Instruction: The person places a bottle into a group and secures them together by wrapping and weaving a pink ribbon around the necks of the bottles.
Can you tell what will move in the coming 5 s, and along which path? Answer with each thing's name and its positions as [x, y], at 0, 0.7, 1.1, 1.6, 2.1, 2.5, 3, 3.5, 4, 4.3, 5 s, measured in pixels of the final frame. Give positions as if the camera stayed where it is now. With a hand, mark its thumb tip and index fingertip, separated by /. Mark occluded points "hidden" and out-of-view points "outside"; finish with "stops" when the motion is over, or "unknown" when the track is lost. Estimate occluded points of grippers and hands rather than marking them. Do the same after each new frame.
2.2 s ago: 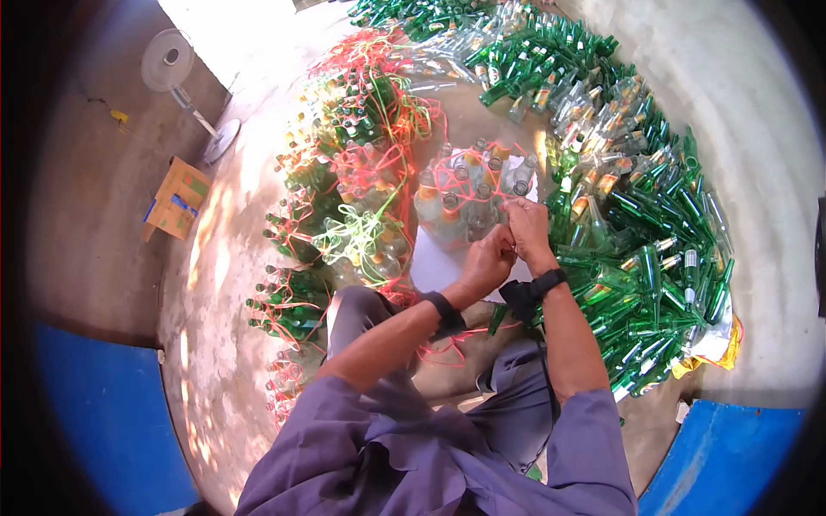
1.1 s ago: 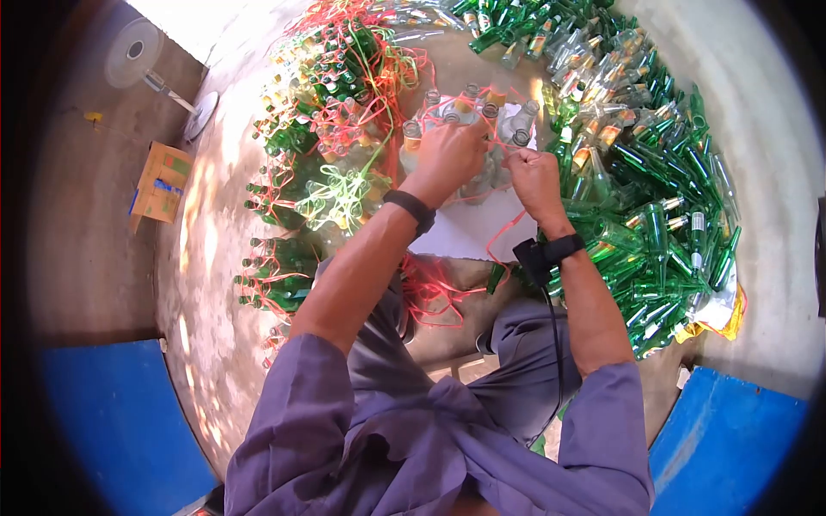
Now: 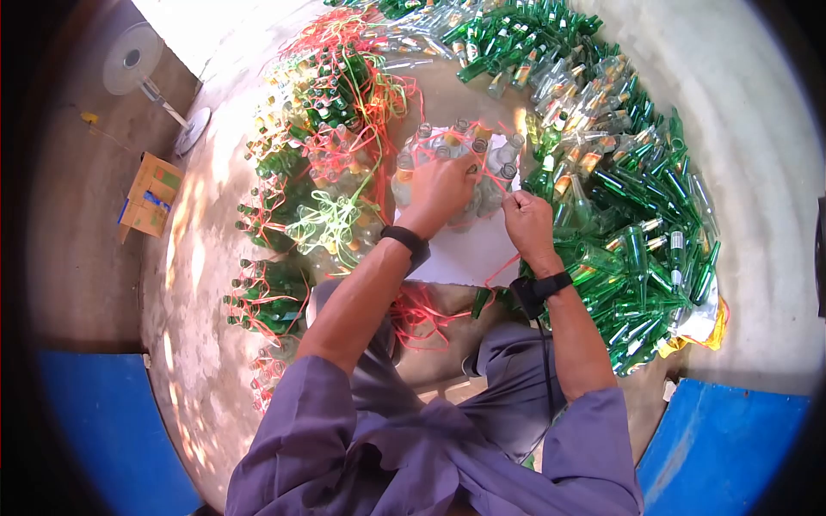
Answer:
bundle of clear glass bottles: [454, 175] [454, 173] [457, 173] [459, 178] [445, 168] [444, 169] [449, 164] stops
pink ribbon: [503, 191] [515, 170] [513, 179] [512, 178] [493, 180] [500, 179] [501, 176] [504, 171] stops
left hand: [477, 178]/[475, 162] [475, 180]/[475, 161] [458, 195]/[462, 160] [433, 199]/[412, 158] [415, 177]/[398, 137] [499, 180]/[495, 146] [501, 158]/[496, 152] [502, 164]/[496, 151] [498, 166]/[493, 150] [497, 166]/[490, 155] [491, 175]/[496, 155]
right hand: [507, 196]/[509, 206] [518, 164]/[519, 173] [515, 172]/[509, 174] [510, 174]/[509, 179] [492, 172]/[494, 181] [495, 175]/[492, 181] [494, 176]/[492, 184] [501, 174]/[500, 180] [498, 172]/[494, 178] [494, 169]/[495, 180] [489, 167]/[499, 188]

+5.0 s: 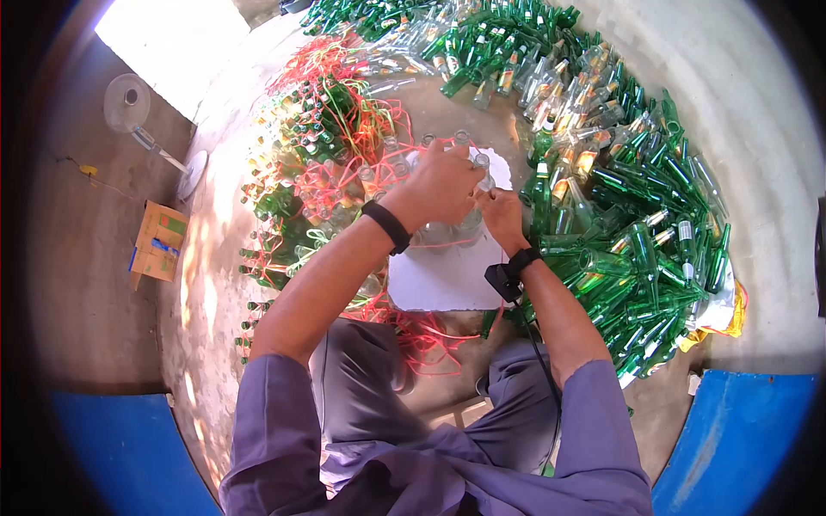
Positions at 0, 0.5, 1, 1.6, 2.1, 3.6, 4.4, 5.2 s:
pink ribbon: [480, 191] [471, 179] [470, 179] [471, 182] [477, 193] [493, 170] [495, 163] [491, 209]
left hand: [471, 201]/[473, 178] [431, 158]/[440, 152] [433, 148]/[439, 148] [433, 147]/[436, 147] [430, 151]/[435, 153] [469, 199]/[465, 183] [473, 194]/[465, 188] [444, 225]/[438, 184]
right hand: [473, 189]/[487, 208] [476, 181]/[486, 197] [476, 187]/[478, 197] [475, 187]/[478, 201] [478, 194]/[485, 209] [497, 172]/[504, 175] [486, 155]/[483, 167] [490, 203]/[493, 213]

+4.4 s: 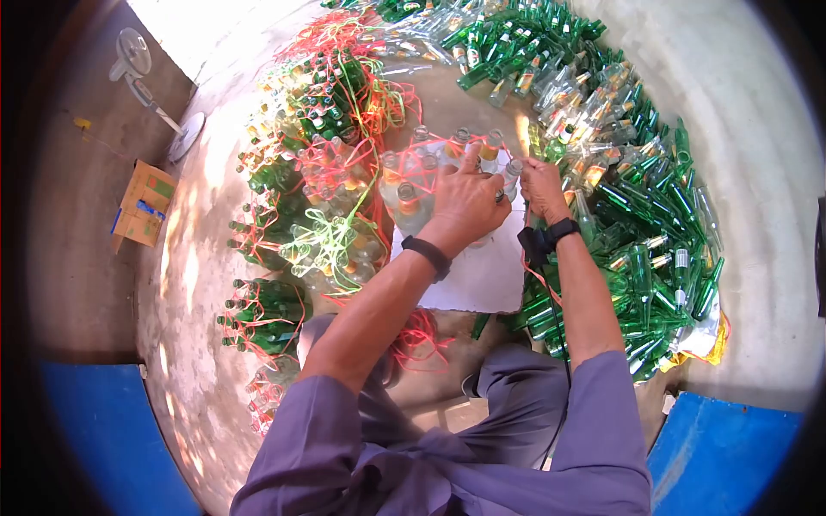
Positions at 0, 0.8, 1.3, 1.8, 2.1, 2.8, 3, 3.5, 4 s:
pink ribbon: [521, 169] [513, 216] [512, 220] [502, 222] [502, 222] [498, 254] [496, 266] [498, 243] [496, 242]
left hand: [501, 199]/[493, 191] [469, 226]/[472, 184] [468, 238]/[433, 181] [474, 240]/[419, 192] [473, 239]/[419, 190] [495, 252]/[498, 250] [496, 253]/[501, 254] [497, 256]/[501, 259] [486, 267]/[492, 265]
right hand: [514, 159]/[509, 170] [514, 209]/[514, 219] [513, 218]/[512, 213] [489, 228]/[508, 223] [490, 230]/[510, 231] [484, 280]/[483, 280] [510, 285]/[510, 282] [498, 197]/[500, 186] [496, 196]/[512, 206]

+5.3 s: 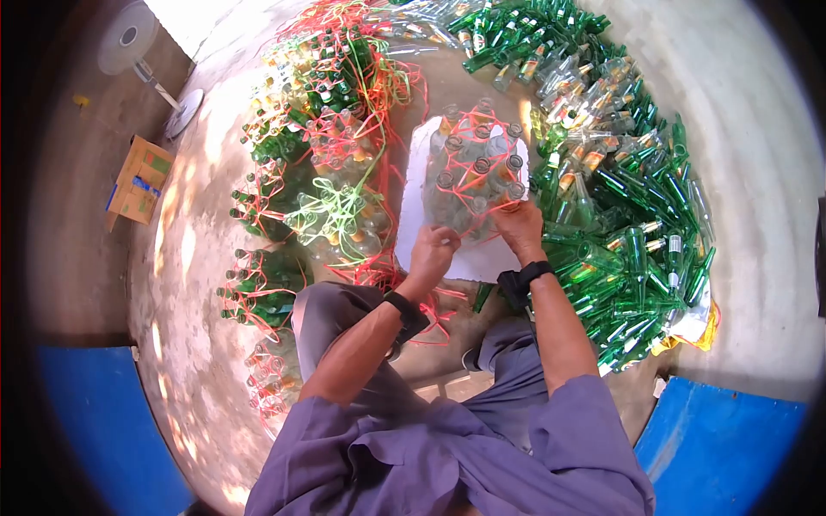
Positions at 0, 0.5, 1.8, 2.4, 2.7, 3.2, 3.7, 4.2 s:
bundle of clear glass bottles: [474, 173] [482, 173] [492, 182] stops
pink ribbon: [490, 210] [493, 206] [488, 212] [503, 217] [507, 217] [502, 220] [508, 218] [511, 213]
left hand: [456, 244]/[455, 241] [452, 236]/[452, 234] [480, 225]/[488, 198] [480, 215]/[491, 193] [477, 212]/[489, 192] [459, 215]/[460, 183] [486, 211]/[496, 196] [481, 208]/[490, 198]
right hand: [488, 207]/[499, 209] [489, 202]/[504, 210] [486, 214]/[475, 225] [503, 223]/[492, 234] [508, 221]/[500, 235] [503, 225]/[501, 240] [510, 222]/[511, 233] [514, 219]/[517, 229]

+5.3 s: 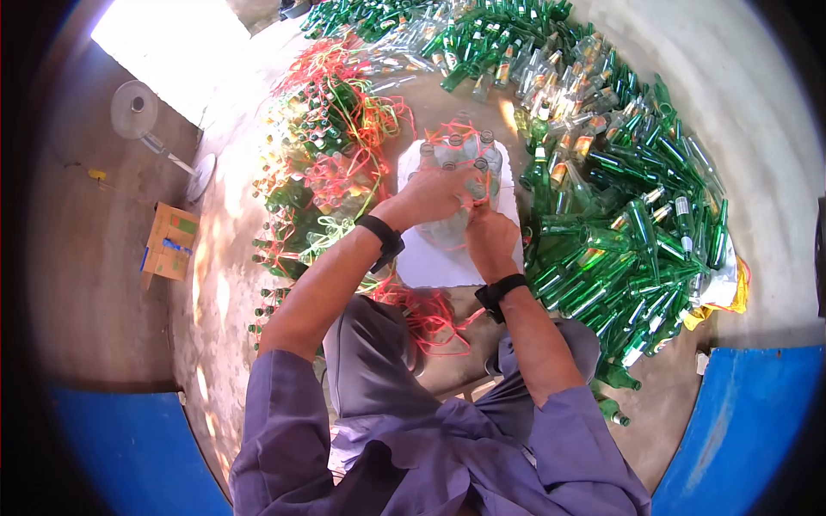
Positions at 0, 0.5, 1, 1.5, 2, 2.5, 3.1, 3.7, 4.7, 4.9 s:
pink ribbon: [471, 203] [472, 204] [469, 208] [457, 204] [460, 203] [463, 206] [471, 209] [480, 215] [487, 230] [484, 227]
left hand: [450, 199]/[478, 174] [455, 199]/[480, 176] [455, 200]/[486, 185] [431, 175]/[444, 176] [435, 155]/[439, 155] [445, 154]/[452, 159] [442, 157]/[449, 158] [450, 212]/[461, 167] [444, 207]/[460, 174] [444, 201]/[460, 172]
right hand: [470, 210]/[476, 221] [471, 205]/[477, 217] [463, 212]/[472, 225] [458, 208]/[463, 225] [462, 207]/[460, 218] [462, 209]/[453, 218] [474, 217]/[464, 224] [481, 217]/[473, 227] [489, 222]/[488, 239] [487, 219]/[496, 230]

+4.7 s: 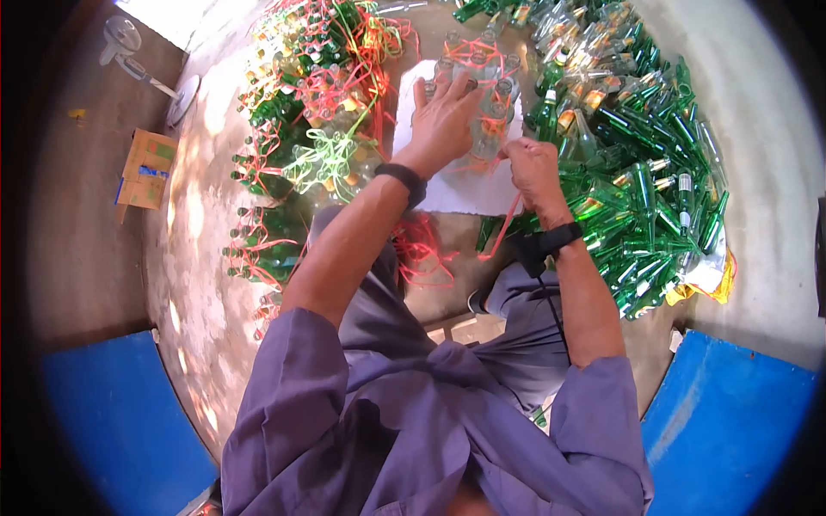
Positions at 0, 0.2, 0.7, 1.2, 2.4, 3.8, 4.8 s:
pink ribbon: [503, 154] [502, 149] [488, 93] [500, 95] [506, 110] [500, 115] [506, 104]
left hand: [458, 123]/[482, 91] [460, 115]/[482, 88] [459, 117]/[478, 89] [456, 122]/[480, 93] [469, 102]/[483, 90] [481, 105]/[494, 104] [480, 86]/[462, 84]
right hand: [508, 144]/[502, 163] [508, 140]/[513, 154] [492, 87]/[499, 98] [505, 89]/[499, 98] [506, 112]/[502, 117] [483, 106]/[491, 113] [500, 109]/[497, 121]

